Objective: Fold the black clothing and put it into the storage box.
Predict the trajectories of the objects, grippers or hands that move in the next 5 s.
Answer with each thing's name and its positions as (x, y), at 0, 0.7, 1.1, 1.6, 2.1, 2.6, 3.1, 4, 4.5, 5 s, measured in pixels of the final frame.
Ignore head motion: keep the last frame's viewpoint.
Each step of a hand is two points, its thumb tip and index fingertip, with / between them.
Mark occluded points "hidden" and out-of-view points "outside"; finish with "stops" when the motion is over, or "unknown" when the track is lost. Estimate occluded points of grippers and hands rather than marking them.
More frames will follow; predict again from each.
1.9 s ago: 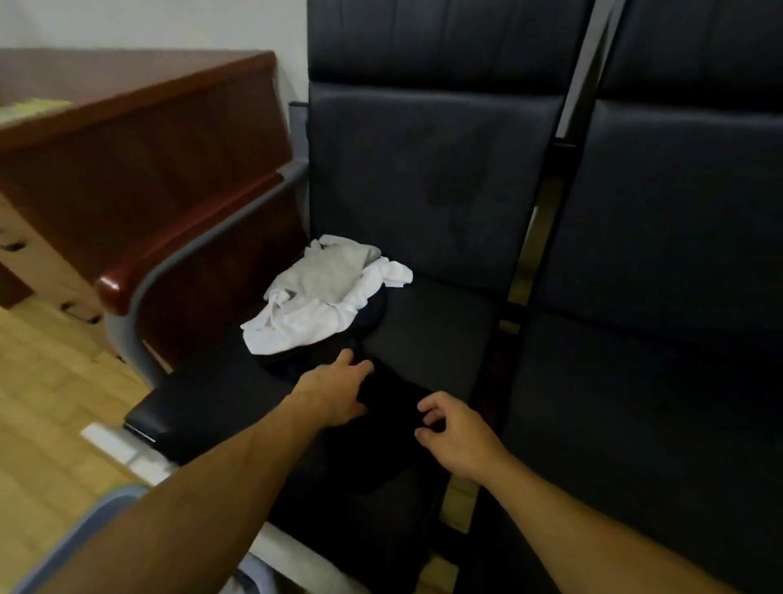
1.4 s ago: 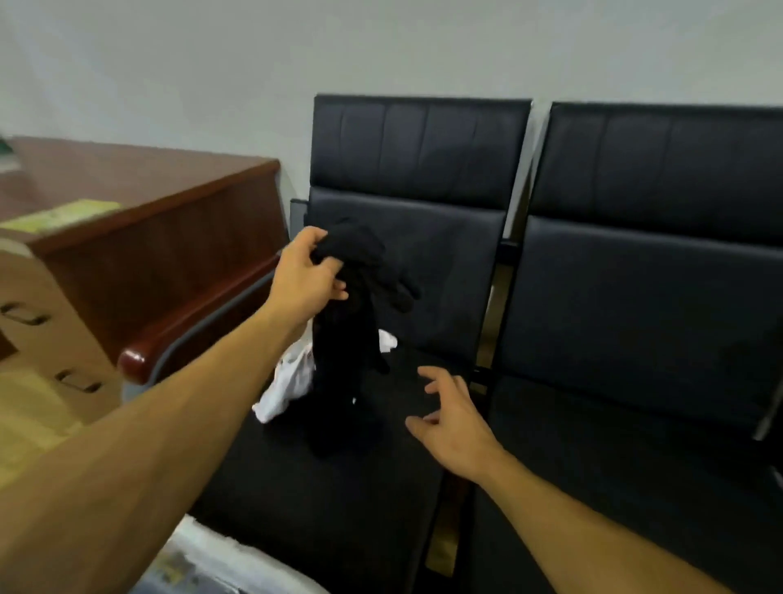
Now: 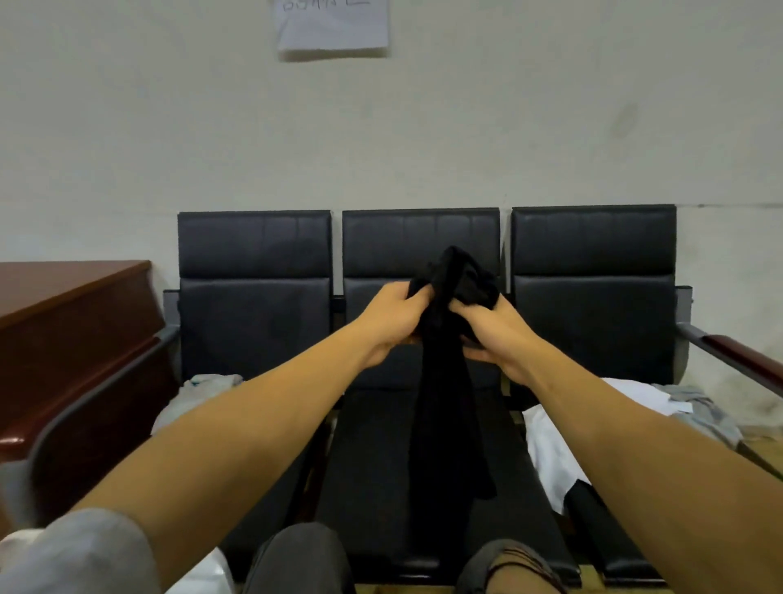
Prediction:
black garment: (449, 374) (377, 382) (377, 388) (367, 378) (360, 408) (404, 414) (419, 276) (421, 474) (419, 476) (420, 480)
left hand: (435, 286)/(446, 304) (342, 293)/(358, 291) (283, 288)/(301, 286) (278, 276)/(287, 290) (336, 327)/(319, 326) (315, 317)/(331, 319) (294, 221)/(313, 215) (375, 433)/(370, 433) (358, 422)/(352, 423) (355, 433)/(347, 419)
right hand: (445, 299)/(448, 286) (402, 303)/(398, 291) (448, 310)/(439, 303) (497, 324)/(489, 314) (492, 325)/(474, 317) (502, 339)/(503, 339) (552, 252)/(541, 255) (476, 468)/(478, 462) (473, 437)/(485, 441) (483, 449)/(497, 435)

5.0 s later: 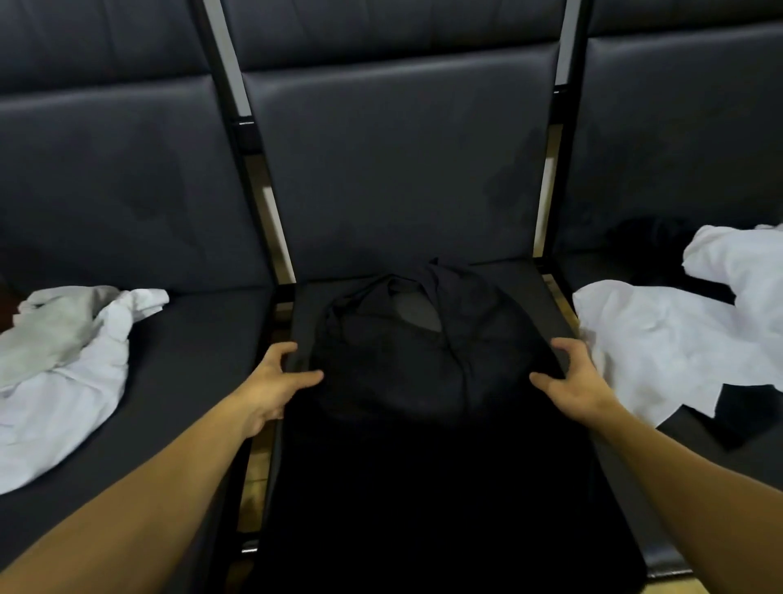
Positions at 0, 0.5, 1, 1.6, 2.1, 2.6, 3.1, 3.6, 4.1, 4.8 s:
black garment: (434, 429) (438, 418) (444, 188) (439, 380) (449, 384) (446, 395) (436, 388) (442, 388) (437, 388) (433, 378)
left hand: (322, 372)/(306, 347) (311, 310)/(318, 291) (227, 112)/(236, 98) (338, 417)/(310, 399) (335, 409)/(321, 404) (326, 357)/(334, 352) (330, 306)/(330, 303) (381, 335)/(376, 340) (361, 314)/(361, 317) (352, 295)/(352, 298)
right hand: (532, 374)/(549, 346) (549, 319)/(538, 299) (691, 167)/(688, 120) (563, 418)/(593, 421) (571, 407)/(582, 405) (508, 315)/(506, 305) (493, 292)/(498, 295) (475, 331)/(473, 334) (507, 373)/(492, 388) (487, 306)/(484, 302)

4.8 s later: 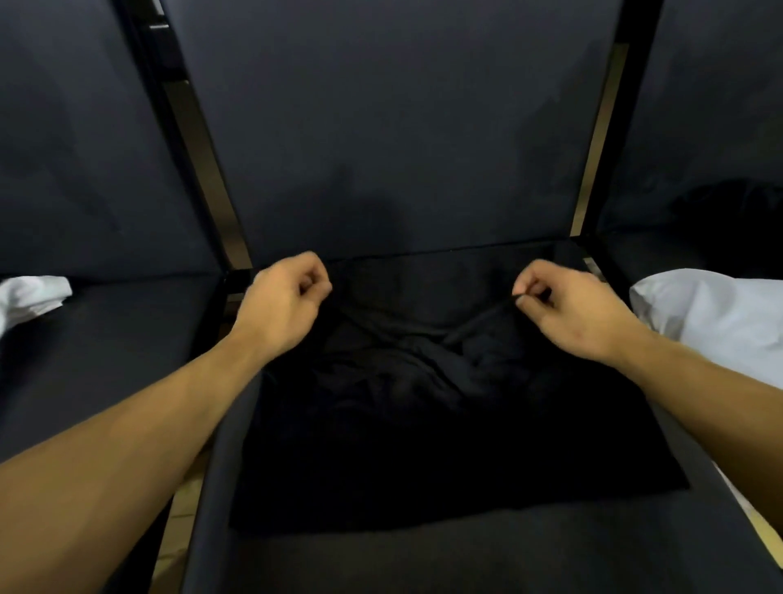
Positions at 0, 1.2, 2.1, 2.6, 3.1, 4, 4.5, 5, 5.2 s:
black garment: (440, 404) (442, 437) (544, 418) (491, 408) (491, 416) (462, 448) (456, 405) (451, 389) (451, 389)
left hand: (327, 288)/(327, 293) (340, 391)/(329, 334) (422, 414)/(429, 374) (353, 417)/(330, 370) (344, 454)/(352, 402) (311, 420)/(311, 395) (336, 335)/(324, 358) (322, 316)/(309, 312) (446, 379)/(425, 326)
right hand: (518, 305)/(515, 299) (507, 409)/(489, 357) (538, 476)/(497, 450) (558, 410)/(558, 432) (555, 424)/(552, 442) (577, 405)/(549, 394) (565, 353)/(585, 387) (589, 344)/(602, 317) (503, 386)/(511, 340)

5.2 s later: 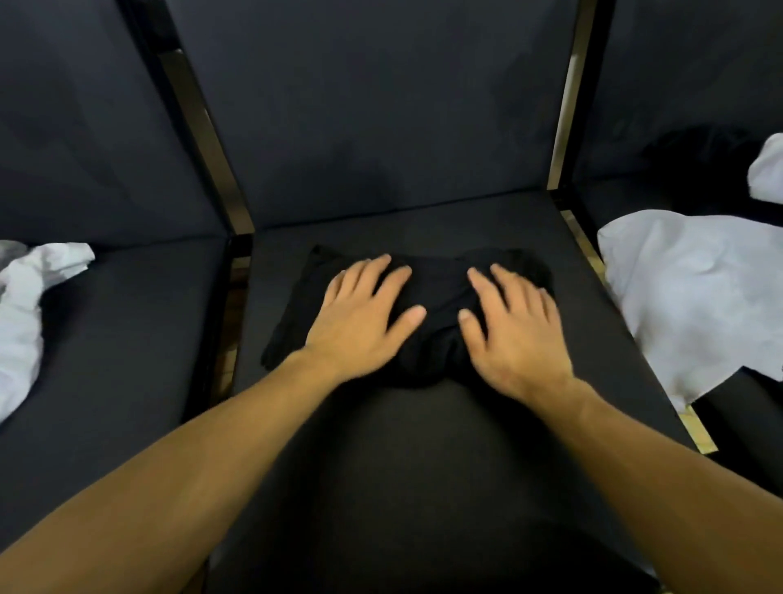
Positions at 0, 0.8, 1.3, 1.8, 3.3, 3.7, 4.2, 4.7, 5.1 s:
black garment: (422, 312) (422, 312) (400, 316) (325, 310) (399, 300) (418, 255) (109, 183) hidden hidden
left hand: (418, 311)/(403, 270) (442, 393)/(404, 312) (437, 403)/(397, 320) (437, 395)/(388, 349) (362, 311)/(379, 270) (388, 233)/(397, 213) outside unknown
right hand: (469, 316)/(478, 278) (499, 337)/(527, 287) (506, 314)/(497, 282) (372, 265)/(330, 254) (424, 292)/(425, 255) (448, 252)/(440, 212) (241, 201)/outside unknown

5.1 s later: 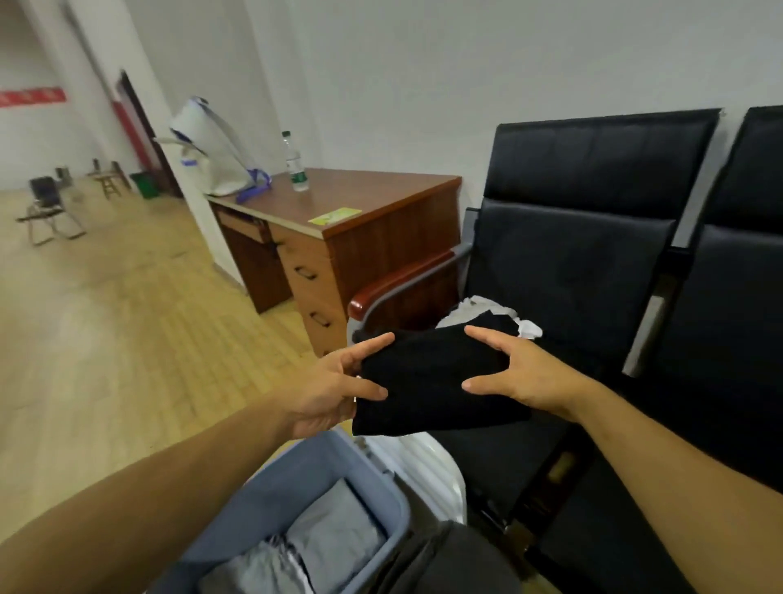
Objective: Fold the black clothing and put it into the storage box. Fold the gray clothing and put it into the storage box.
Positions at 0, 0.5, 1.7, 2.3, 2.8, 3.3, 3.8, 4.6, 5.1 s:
black garment: (438, 377) (294, 455) (325, 533) (325, 533) hidden hidden hidden hidden hidden
gray sleeveless shirt: (475, 311) (475, 311) (475, 311) (475, 311) (470, 322) (485, 279) (656, 398) outside outside
left hand: (385, 400)/(397, 342) (257, 487)/(260, 439) (293, 462)/(297, 461) (413, 371)/(418, 373) (474, 339)/(475, 326) (494, 231)/(490, 244) (752, 175)/(697, 212) outside outside
right hand: (462, 387)/(462, 329) (316, 450)/(323, 408) (302, 455)/(303, 462) (415, 362)/(413, 370) (502, 375)/(503, 369) (525, 326)/(526, 322) (699, 277)/(696, 292) outside outside

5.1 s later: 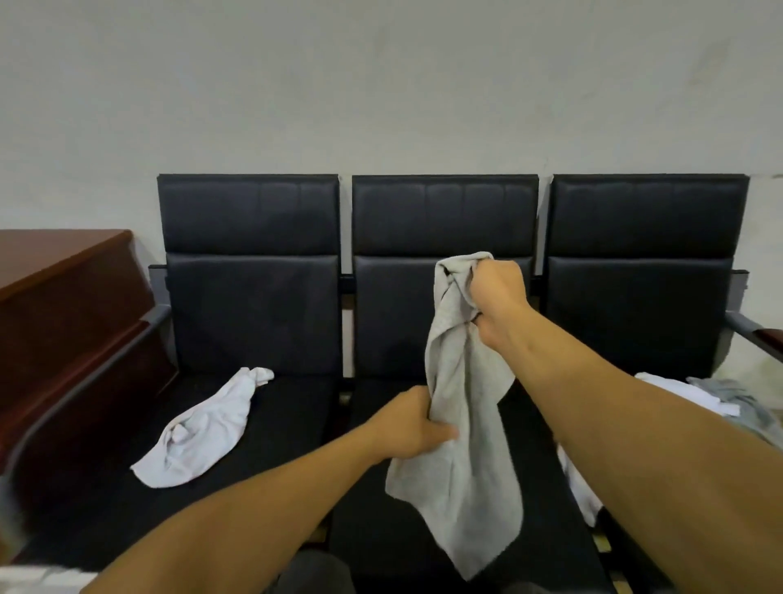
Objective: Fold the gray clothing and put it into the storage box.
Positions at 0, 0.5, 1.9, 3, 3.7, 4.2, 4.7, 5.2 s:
gray sleeveless shirt: (462, 410) (414, 396) (423, 409) (387, 436) (455, 367) (460, 385) (447, 495) (443, 480)
left hand: (460, 427)/(455, 412) (427, 313)/(430, 319) (360, 337)/(372, 339) (316, 316)/(348, 311) (398, 250)/(401, 243) (353, 399)/(354, 390) (380, 496)/(371, 482) (406, 428)/(387, 413)
right hand: (472, 269)/(467, 274) (418, 346)/(415, 305) (489, 331)/(480, 329) (494, 347)/(478, 334) (547, 258)/(543, 257) (589, 418)/(574, 421) (514, 519)/(511, 508) (468, 424)/(485, 408)

